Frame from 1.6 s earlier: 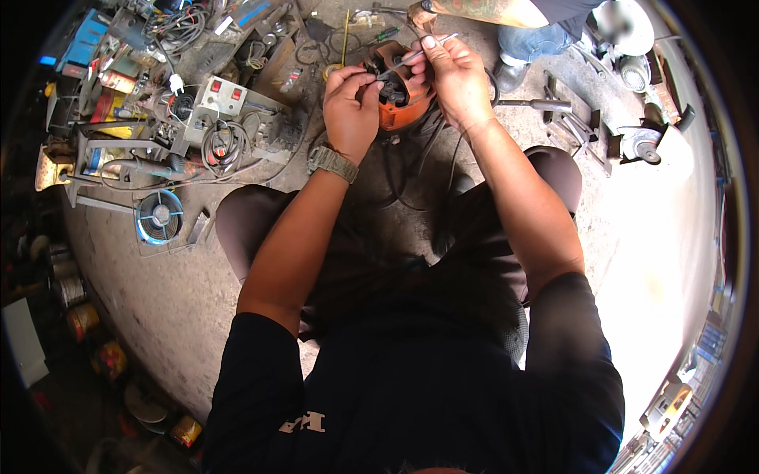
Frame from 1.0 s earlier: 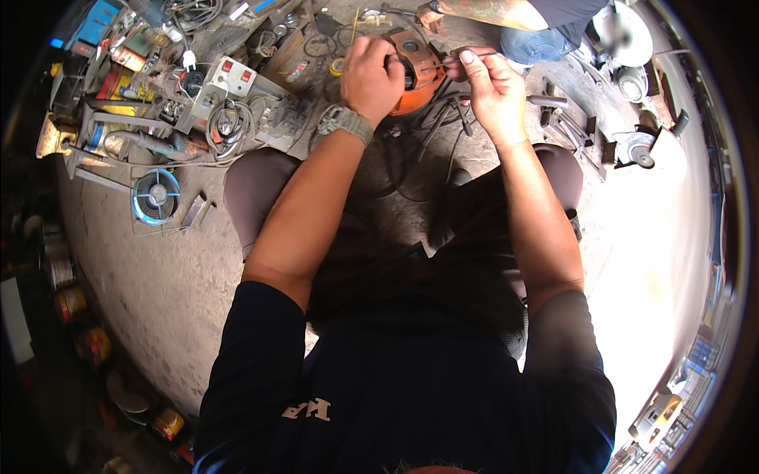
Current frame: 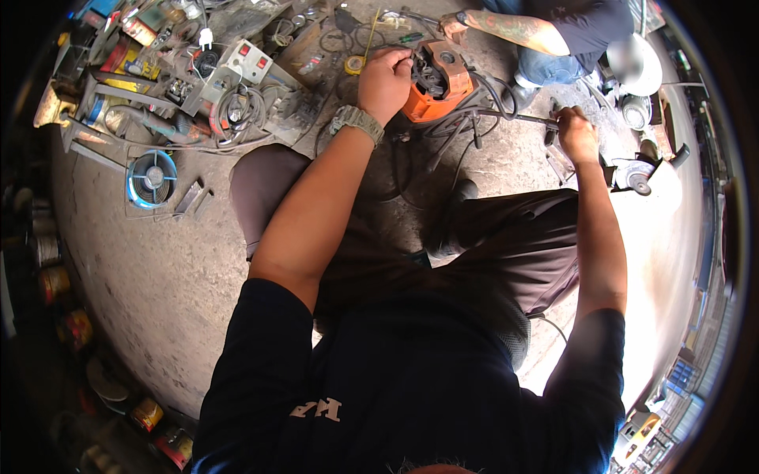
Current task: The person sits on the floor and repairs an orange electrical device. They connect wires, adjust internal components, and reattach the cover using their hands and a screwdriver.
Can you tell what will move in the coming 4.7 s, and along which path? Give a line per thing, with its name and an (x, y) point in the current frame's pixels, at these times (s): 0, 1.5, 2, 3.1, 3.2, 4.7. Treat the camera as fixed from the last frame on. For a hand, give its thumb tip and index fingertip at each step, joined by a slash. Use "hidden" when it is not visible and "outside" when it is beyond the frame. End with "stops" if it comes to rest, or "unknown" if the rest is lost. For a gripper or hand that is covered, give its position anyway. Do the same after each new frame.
thick black power cord: (401, 180) (401, 180) (401, 180) (323, 153) (323, 155) (235, 2)
left hand: (410, 62)/(408, 56) (382, 42)/(383, 39) (340, 53)/(347, 50) (411, 151)/(403, 147) (406, 152)/(399, 149) unknown
right hand: (561, 116)/(559, 117) (517, 142)/(524, 140) (505, 164)/(504, 159) (516, 169)/(522, 166) (519, 168)/(525, 166) (489, 183)/(491, 186)

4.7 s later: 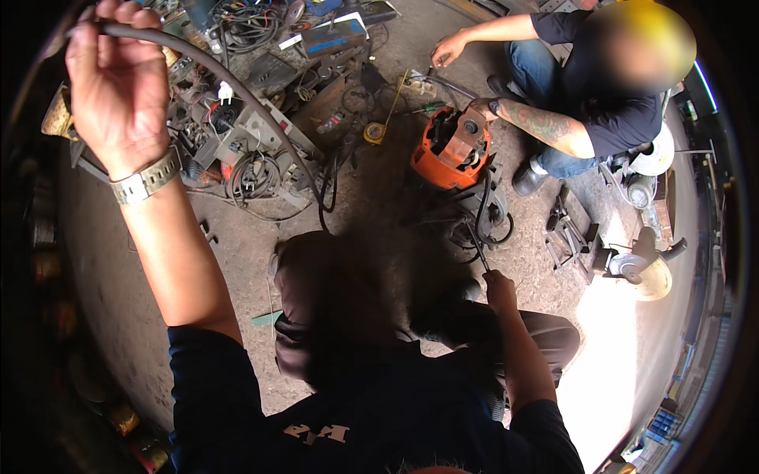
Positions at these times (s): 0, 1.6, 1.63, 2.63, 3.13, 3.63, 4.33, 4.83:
orange magnetic drill press: (465, 172) (455, 194) (454, 194) (444, 164) (456, 187) (468, 194) (458, 177) (457, 170)
thick black power cord: (259, 109) (372, 223) (372, 223) hidden hidden hidden hidden hidden
left hand: (88, 36)/(100, 21) (386, 125)/(392, 115) (384, 124)/(391, 114) (441, 216)/(442, 202) (447, 218)/(445, 202) (447, 219)/(445, 200) (449, 216)/(440, 199) (450, 222)/(439, 204)
right hand: (486, 273)/(488, 275) (483, 296)/(490, 287) (484, 296)/(490, 287) (480, 273)/(485, 267) (485, 279)/(489, 276) (515, 275)/(514, 270) (492, 276)/(491, 274) (496, 279)/(493, 276)

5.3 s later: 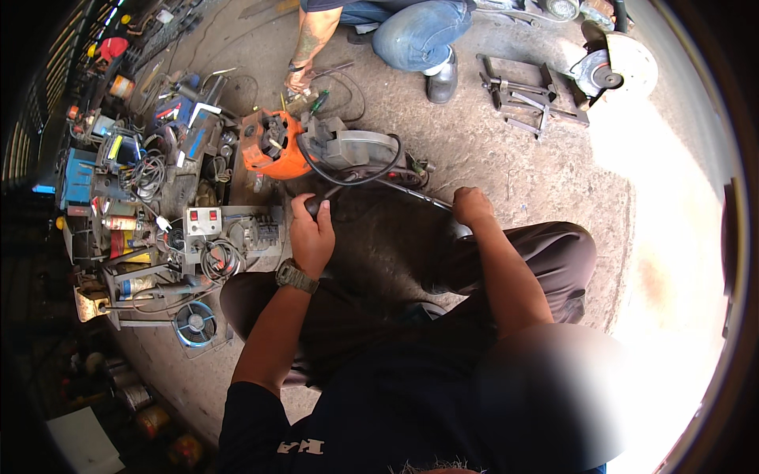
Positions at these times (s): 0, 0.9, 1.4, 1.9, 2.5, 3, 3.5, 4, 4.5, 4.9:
orange magnetic drill press: (320, 152) (321, 150) (321, 149) (323, 150) (333, 145) (330, 148) (326, 161) (324, 154) (319, 132) (315, 133)
left hand: (326, 202)/(312, 197) (326, 202)/(315, 197) (326, 201)/(314, 196) (328, 196)/(314, 191) (332, 177)/(314, 172) (332, 175)/(317, 171) (337, 172)/(322, 164) (334, 176)/(321, 169) (323, 169)/(312, 165) (323, 166)/(312, 160)
right hand: (461, 200)/(459, 199) (462, 203)/(460, 200) (461, 201)/(459, 201) (462, 199)/(461, 197) (458, 197)/(462, 195) (452, 190)/(462, 188) (450, 167)/(465, 168) (407, 244)/(409, 238) (418, 224)/(421, 222) (413, 211)/(421, 209)

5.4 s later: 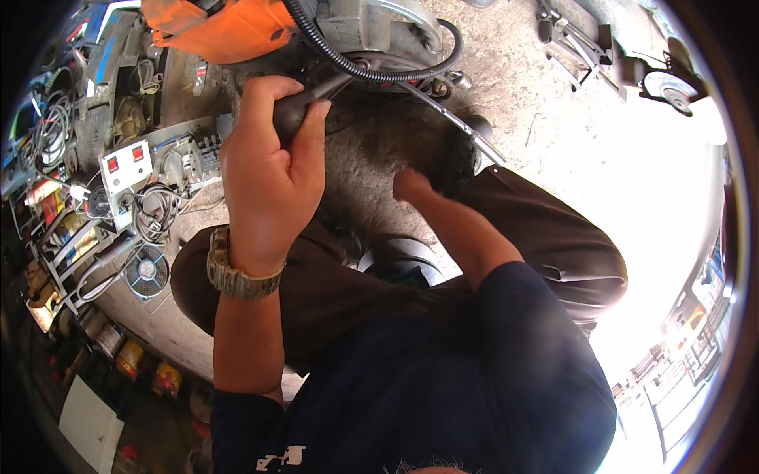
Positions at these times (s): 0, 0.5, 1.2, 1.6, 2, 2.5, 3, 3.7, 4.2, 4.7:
orange magnetic drill press: (311, 30) (301, 58) (316, 64) (314, 66) (334, 59) (330, 63) (337, 61) (331, 63) (354, 91) (352, 80)
left hand: (320, 106)/(296, 93) (328, 132)/(304, 121) (338, 111)/(312, 99) (336, 122)/(311, 109) (340, 137)/(316, 123) (335, 140)/(312, 125) (342, 143)/(319, 128) (353, 106)/(327, 84) (333, 92)/(311, 76) (333, 93)/(303, 70)
right hand: (402, 194)/(402, 187) (380, 108)/(382, 96) (357, 126)/(369, 117) (378, 112)/(387, 104) (377, 91)/(382, 87) (364, 93)/(365, 88) (382, 150)/(383, 143) (571, 204)/(583, 172) (579, 192)/(586, 183) (586, 175)/(587, 160)

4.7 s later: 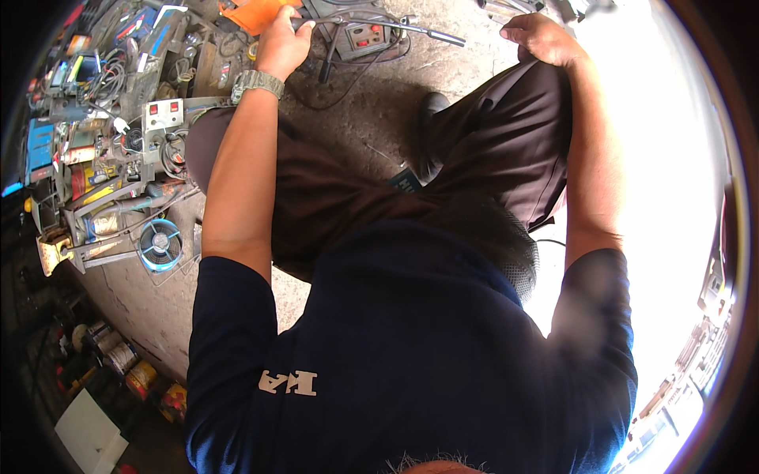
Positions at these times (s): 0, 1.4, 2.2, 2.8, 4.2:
orange magnetic drill press: (323, 17) (304, 4) (307, 2) (308, 8) outside

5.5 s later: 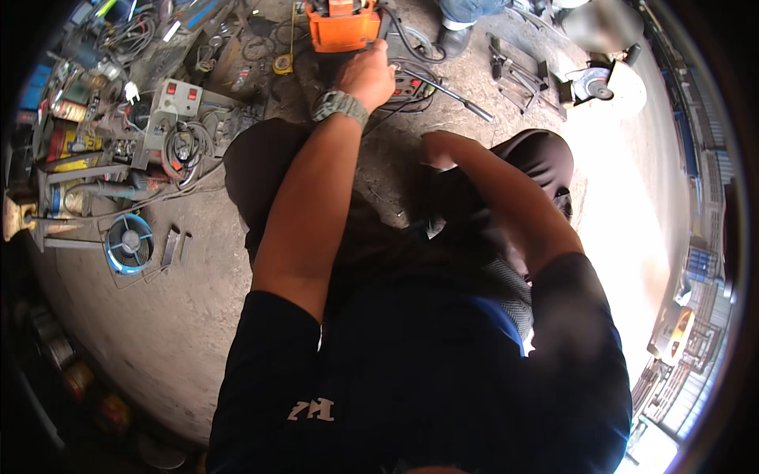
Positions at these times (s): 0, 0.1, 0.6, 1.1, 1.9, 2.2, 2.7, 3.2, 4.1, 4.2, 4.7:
orange magnetic drill press: (377, 36) (377, 35) (367, 29) (368, 29) (368, 29) (370, 31) (374, 34) (370, 35) (360, 35) (360, 34) (355, 28)
left hand: (388, 66)/(376, 54) (388, 69)/(376, 56) (384, 73)/(374, 62) (385, 73)/(376, 63) (387, 72)/(377, 61) (388, 72)/(377, 59) (392, 65)/(372, 54) (380, 65)/(360, 58) (380, 73)/(364, 62) (385, 76)/(368, 64) (396, 79)/(377, 71)
right hand: (423, 159)/(429, 156) (406, 147)/(409, 141) (389, 99)/(389, 101) (406, 104)/(399, 109) (387, 120)/(389, 127) (381, 175)/(378, 168) (485, 104)/(489, 93) (475, 119)/(482, 107) (468, 111)/(471, 109) (466, 108)/(468, 104) (477, 89)/(485, 58)

